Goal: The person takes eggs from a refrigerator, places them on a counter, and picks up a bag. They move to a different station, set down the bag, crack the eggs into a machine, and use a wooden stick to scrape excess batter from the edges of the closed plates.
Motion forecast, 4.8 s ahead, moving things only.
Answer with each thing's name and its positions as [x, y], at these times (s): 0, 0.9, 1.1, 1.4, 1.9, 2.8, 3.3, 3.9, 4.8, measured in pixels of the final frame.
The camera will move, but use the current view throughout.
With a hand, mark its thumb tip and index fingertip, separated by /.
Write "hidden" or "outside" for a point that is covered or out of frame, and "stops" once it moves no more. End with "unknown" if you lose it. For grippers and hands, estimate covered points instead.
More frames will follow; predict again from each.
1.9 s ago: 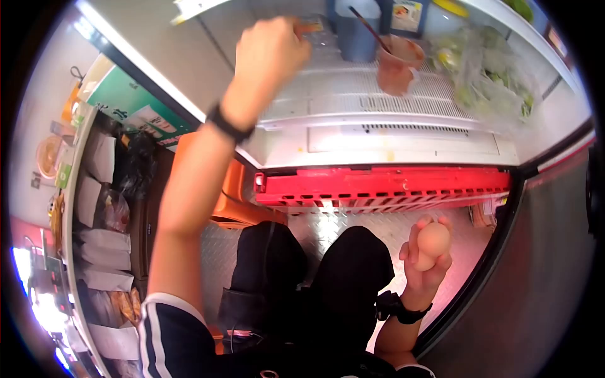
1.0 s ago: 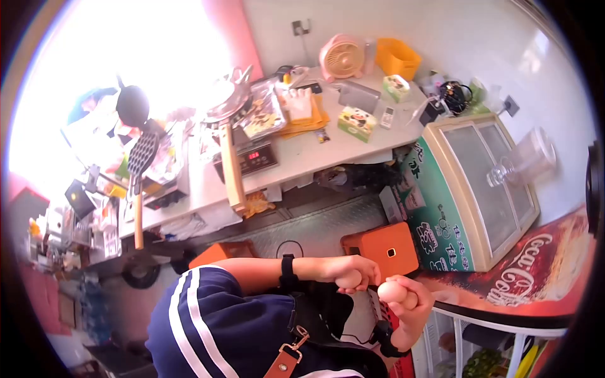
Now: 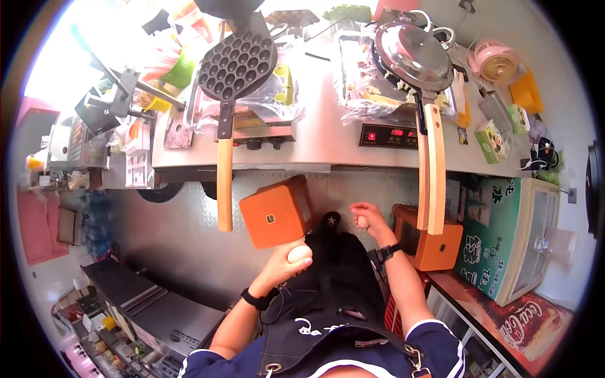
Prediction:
egg: [300, 254] [287, 280] [294, 283] [297, 279] [318, 191] [313, 170] hidden hidden hidden
egg: [363, 222] hidden hidden hidden [357, 180] [364, 177] hidden hidden hidden
yellow waffle snack bag: [350, 168] [350, 168] [350, 168] [350, 168] [350, 168] [350, 168] [350, 168] [353, 174] [370, 186]
left hand: [312, 257]/[307, 257] [296, 278]/[293, 281] [303, 282]/[301, 282] [308, 276]/[304, 279] [324, 186]/[327, 189] [322, 168]/[321, 171] [308, 160]/[307, 163] stops
right hand: [352, 207]/[351, 205] [349, 164]/[352, 155] [354, 157]/[356, 153] [361, 154]/[360, 155] [356, 164]/[354, 165] [358, 163]/[358, 162] [365, 159]/[366, 158] [371, 158]/[374, 157] [384, 175]/[386, 174]

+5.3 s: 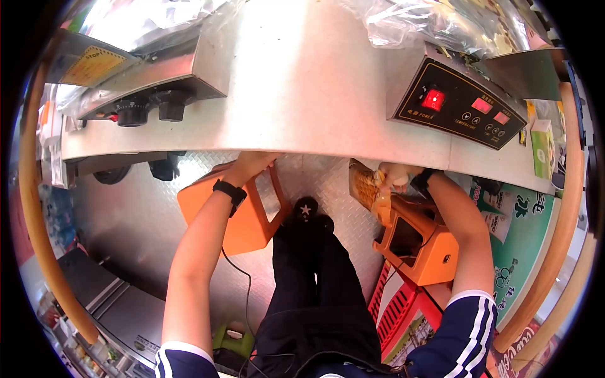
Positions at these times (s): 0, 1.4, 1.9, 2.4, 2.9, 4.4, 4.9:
egg: hidden [115, 367] [88, 342] [105, 364] [86, 339] hidden hidden
yellow waffle snack bag: [372, 191] [265, 316] [82, 270] [90, 333] [113, 346] stops
left hand: [285, 147]/[280, 145] [114, 369]/[115, 363] [85, 341]/[88, 340] [103, 362]/[104, 360] [84, 337]/[86, 337] [77, 304]/[80, 308] [71, 306]/[74, 308]
right hand: [380, 190]/[386, 187] [255, 345]/[259, 342] [74, 275]/[75, 276] [75, 336]/[73, 331] [72, 314]/[74, 316] [74, 301]/[75, 305] [69, 302]/[71, 305]

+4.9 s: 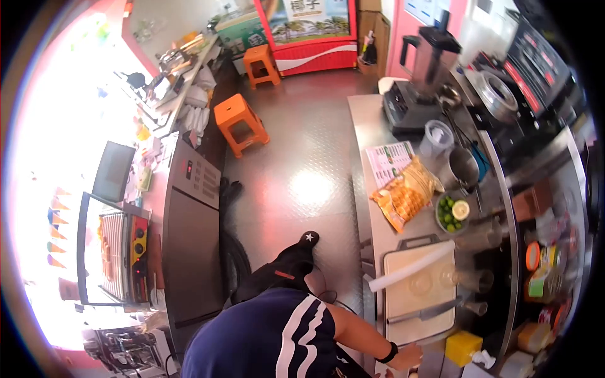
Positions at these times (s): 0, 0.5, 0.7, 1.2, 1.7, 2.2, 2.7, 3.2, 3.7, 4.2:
left hand: [405, 364]/[413, 359] [292, 134]/[295, 134] [268, 91]/[270, 91] [221, 54]/[222, 55] [180, 63]/[179, 66] [174, 69]/[176, 71] [196, 42]/[193, 52] [198, 44]/[197, 47] stops
right hand: [389, 364]/[398, 359] [342, 215]/[342, 216] [329, 154]/[328, 154] [283, 48]/[282, 50] [240, 33]/[240, 34] [199, 35]/[199, 37] [184, 36]/[186, 37] [188, 40]/[189, 41] [183, 42]/[184, 41] [182, 45]/[183, 44]

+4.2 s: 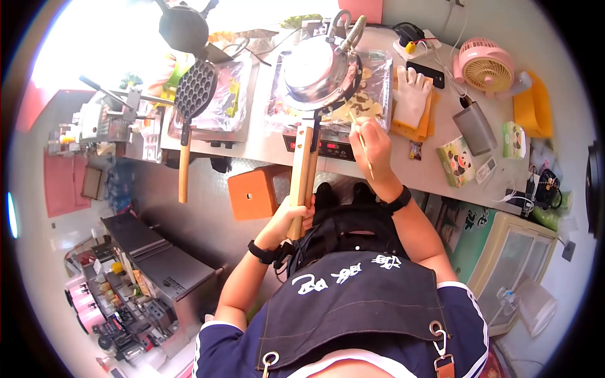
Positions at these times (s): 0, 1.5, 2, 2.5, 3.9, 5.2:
thin wooden stick: [362, 145] [361, 143] [352, 151] [357, 150] [384, 97] [397, 84]
right hand: [353, 128]/[360, 130] [342, 127]/[346, 131] [342, 134]/[345, 135] [344, 131]/[349, 134] [378, 86]/[384, 90] [385, 73]/[391, 77]

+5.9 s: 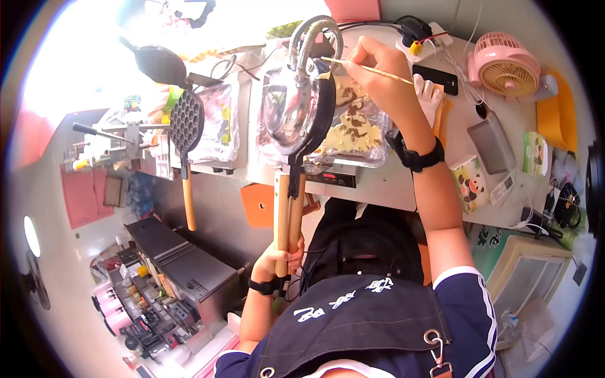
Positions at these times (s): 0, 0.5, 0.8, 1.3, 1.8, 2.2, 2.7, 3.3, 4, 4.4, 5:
silver waffle iron with wooden handles: [299, 109] [301, 112] [301, 112] [298, 109] [299, 110] [298, 109] [299, 110] [300, 109] [286, 113] [259, 135] [255, 139]
thin wooden stick: [368, 69] [381, 81] [350, 63] [370, 38] [344, 32] [323, 36] [334, 32] [340, 32] [331, 159] [231, 153] [243, 154]
left hand: [289, 253]/[299, 242] [290, 254]/[299, 243] [289, 255]/[296, 244] [285, 255]/[293, 245] [284, 255]/[294, 245] [285, 255]/[296, 245] [286, 255]/[295, 245] [286, 254]/[296, 243] [299, 250]/[309, 219] [316, 249]/[303, 236] [312, 248]/[303, 233]
right hand: [351, 62]/[357, 63] [361, 73]/[373, 78] [332, 59]/[343, 60] [366, 29]/[355, 43] [336, 30]/[340, 33] [316, 35]/[321, 35] [328, 29]/[332, 32] [331, 27]/[331, 28] [343, 148]/[328, 150] [229, 159]/[233, 149] [242, 160]/[247, 154]

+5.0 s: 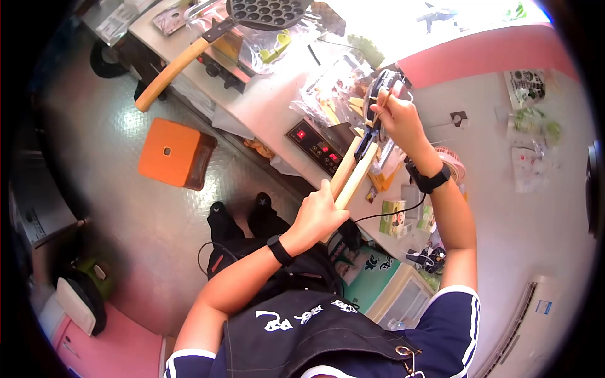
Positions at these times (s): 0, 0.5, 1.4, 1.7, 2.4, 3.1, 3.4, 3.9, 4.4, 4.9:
thin wooden stick: [384, 102] [388, 132] [392, 134] [386, 105] [396, 74] [389, 66] [383, 56] [397, 55] [397, 51] [421, 49]
right hand: [375, 103]/[381, 104] [384, 129]/[384, 126] [381, 128]/[387, 128] [380, 95]/[392, 101] [383, 69]/[391, 75] [381, 61]/[386, 64] [379, 59]/[382, 59] [388, 53]/[394, 54] [387, 49]/[400, 51] [408, 44]/[413, 51]

